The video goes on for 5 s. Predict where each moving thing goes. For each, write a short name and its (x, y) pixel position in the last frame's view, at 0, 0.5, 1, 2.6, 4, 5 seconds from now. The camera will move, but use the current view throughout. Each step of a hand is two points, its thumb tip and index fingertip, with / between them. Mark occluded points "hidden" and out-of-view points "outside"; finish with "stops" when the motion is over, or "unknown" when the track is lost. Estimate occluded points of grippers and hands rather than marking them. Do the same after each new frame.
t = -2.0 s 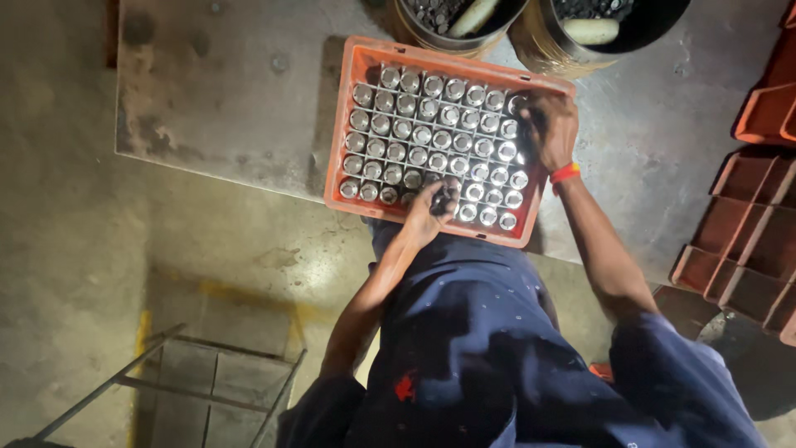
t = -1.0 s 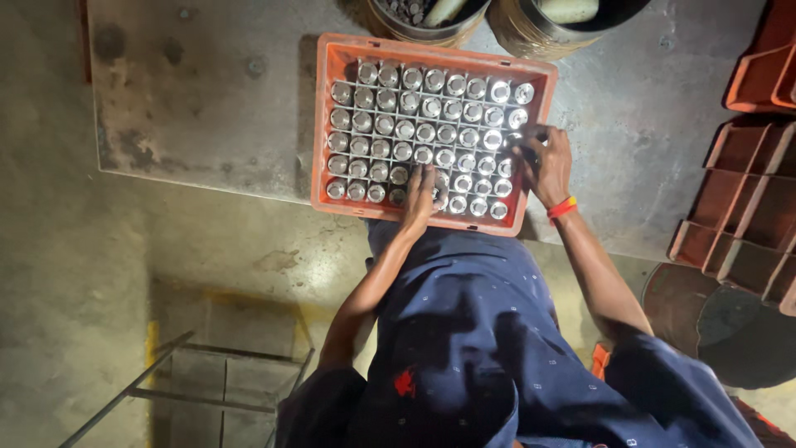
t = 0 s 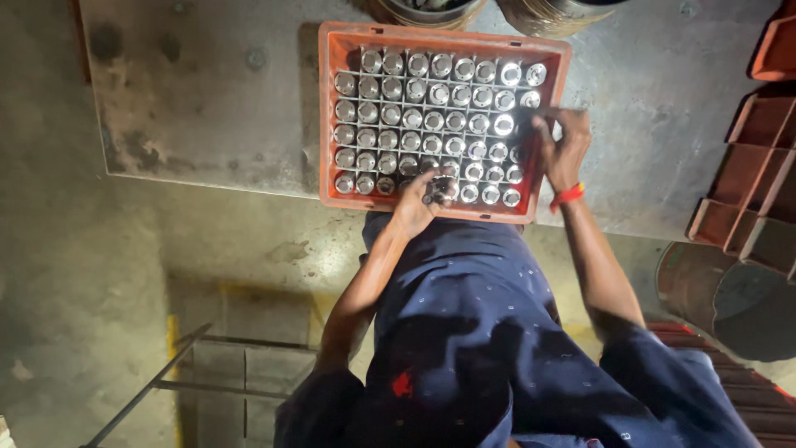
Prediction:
pale cylindrical tapping tool: outside outside outside outside (509, 163) (529, 207)
handful of small dark caps: (437, 190) (439, 183) (455, 181) hidden hidden hidden
left hand: (431, 171)/(450, 171) (436, 162)/(447, 170) (457, 176)/(466, 164) outside (473, 182)/(475, 172) (343, 76)/(335, 83)
right hand: (531, 123)/(538, 116) (527, 96)/(546, 89) (470, 184)/(469, 175) (535, 102)/(559, 76) (501, 175)/(548, 124) (523, 206)/(530, 194)

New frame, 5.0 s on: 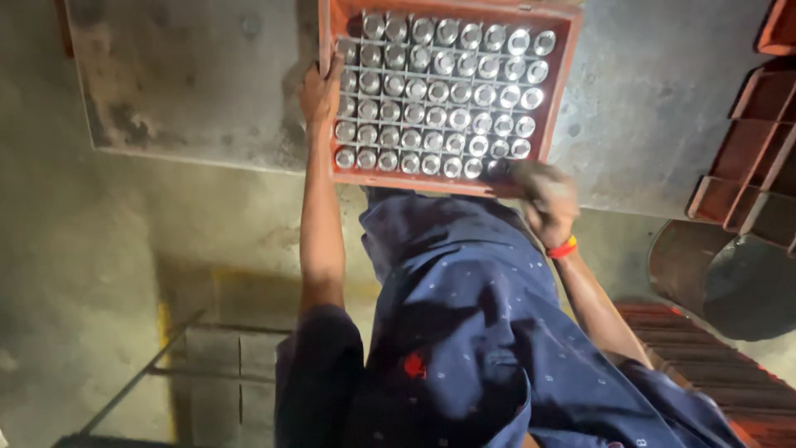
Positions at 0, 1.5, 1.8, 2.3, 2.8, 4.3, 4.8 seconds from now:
pale cylindrical tapping tool: (535, 182) (540, 87) (556, 83) (558, 67) (572, 40) (487, 84) (481, 120)
left hand: (343, 46)/(333, 55) (338, 63)/(290, 49) (337, 61)/(284, 44) (338, 61)/(286, 45) (334, 60)/(285, 46) (354, 64)/(328, 60) (352, 58)/(335, 64)
right hand: (528, 182)/(536, 168) (521, 101)/(533, 73) (539, 95)/(559, 72) (543, 80)/(559, 49) (572, 34)/outside (479, 105)/(490, 75) (479, 121)/(487, 103)

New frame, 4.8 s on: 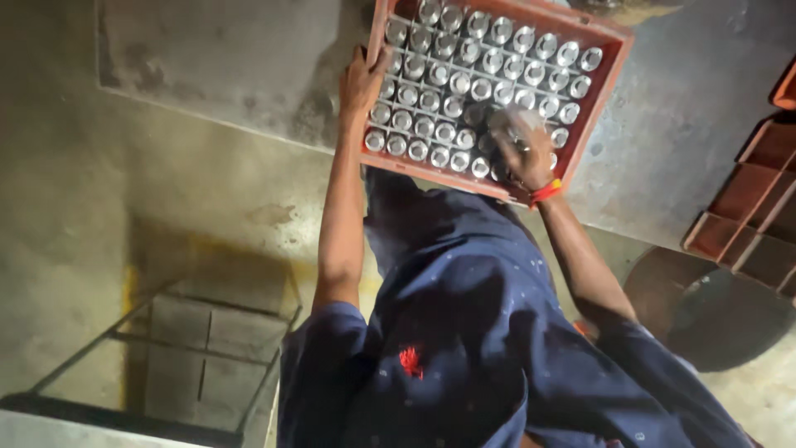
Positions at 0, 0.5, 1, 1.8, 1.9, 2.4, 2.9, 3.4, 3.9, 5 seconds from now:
pale cylindrical tapping tool: (514, 124) (566, 103) (562, 104) (537, 152) (546, 152) (527, 172) (487, 135) (491, 138) (489, 101) (497, 48)
left hand: (395, 40)/(373, 43) (395, 39)/(376, 49) (397, 40)/(377, 51) (395, 41)/(381, 54) (395, 40)/(380, 52) (400, 40)/(382, 46) (384, 91)/(345, 66) (370, 96)/(344, 88) (367, 99)/(344, 90) (347, 99)/(331, 94)
right hand: (511, 125)/(524, 108) (545, 113)/(582, 89) (544, 113)/(578, 87) (524, 161)/(541, 144) (528, 165)/(553, 151) (511, 181)/(520, 170) (478, 154)/(489, 132) (478, 150)/(498, 130) (473, 117)/(487, 92) (483, 67)/(503, 32)

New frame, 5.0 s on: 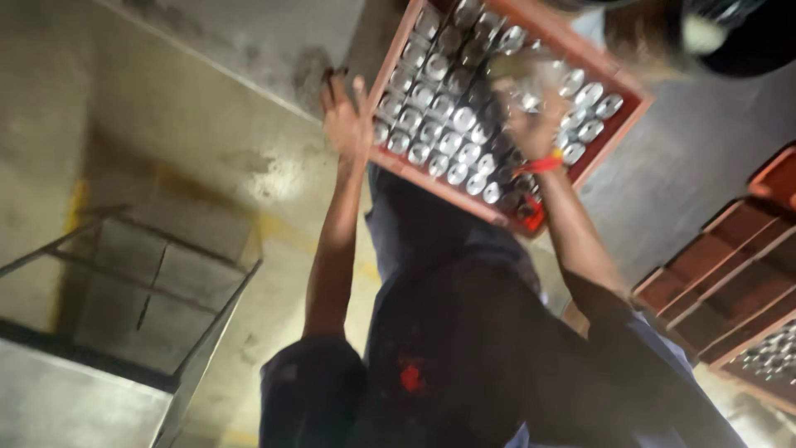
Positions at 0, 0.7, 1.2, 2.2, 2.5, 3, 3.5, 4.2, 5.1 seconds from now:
pale cylindrical tapping tool: (522, 68) (532, 49) (577, 55) (520, 41) (511, 43) (492, 64) (455, 98) (469, 129) (448, 125)
left hand: (358, 77)/(342, 66) (365, 90)/(354, 78) (379, 96)/(373, 81) (378, 81)/(370, 68) (380, 81)/(371, 67) (383, 79)/(374, 65) (389, 81)/(376, 65) stops
right hand: (504, 83)/(533, 54) (515, 57)/(538, 18) (564, 57)/(625, 48) (493, 45)/(533, 10) (497, 42)/(538, 6) (470, 72)/(509, 43) (441, 104)/(463, 73) (449, 137)/(470, 119) (432, 143)/(446, 122)

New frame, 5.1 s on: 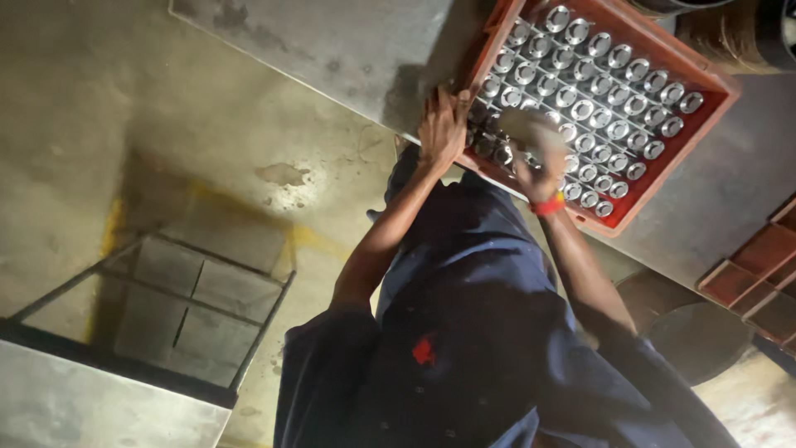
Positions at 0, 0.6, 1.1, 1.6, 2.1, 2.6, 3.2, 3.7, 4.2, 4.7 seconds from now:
pale cylindrical tapping tool: (526, 127) (507, 114) (529, 108) (517, 92) (532, 64) (578, 16) (566, 119) (575, 212) (593, 199) (575, 153)
left hand: (467, 88)/(447, 76) (452, 81)/(441, 78) (442, 80)/(448, 83) (459, 84)/(448, 80) (447, 85)/(444, 81) (450, 82)/(445, 79) (445, 87)/(444, 83) (417, 83)/(417, 80) (398, 71)/(396, 68) (405, 69)/(386, 60)
right hand: (507, 145)/(526, 124) (490, 130)/(507, 101) (505, 122)/(528, 103) (488, 99)/(498, 75) (512, 67)/(526, 42) (550, 4)/outside (552, 128)/(592, 105) (562, 217)/(583, 197) (595, 210)/(621, 195) (571, 165)/(594, 147)

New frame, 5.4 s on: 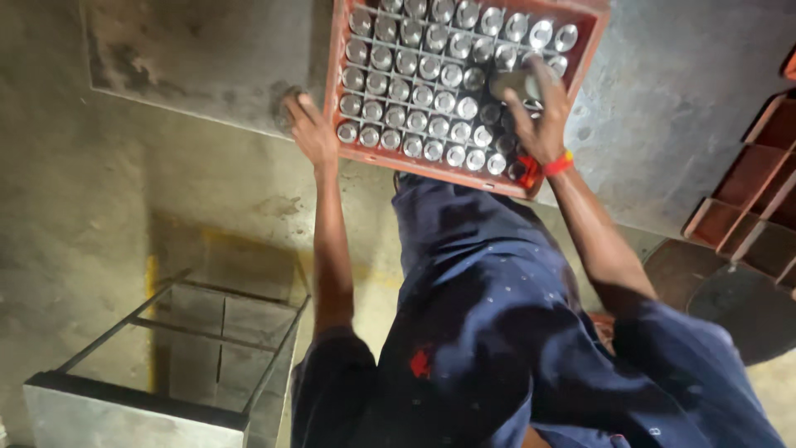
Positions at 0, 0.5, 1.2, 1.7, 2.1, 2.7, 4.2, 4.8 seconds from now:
orange crate of shiny metal cylinders: (458, 85) (458, 85) (436, 89) (442, 113) (477, 150) (482, 150) (517, 154) (502, 182)
pale cylindrical tapping tool: (517, 85) outside outside stops
left hand: (305, 85)/(292, 82) (357, 16)/(330, 17) (343, 35)/(342, 43) (375, 37)/(367, 49) (395, 67)/(383, 82) (414, 76)/(401, 95) (413, 92)/(411, 95) (402, 142)/(399, 144)
right hand: (507, 90)/(532, 53) outside (530, 94)/(538, 90) (519, 125)/(517, 128) (555, 157)/(552, 154) (701, 153)/(712, 146) (596, 139)/(581, 151) (585, 171)/(577, 177)

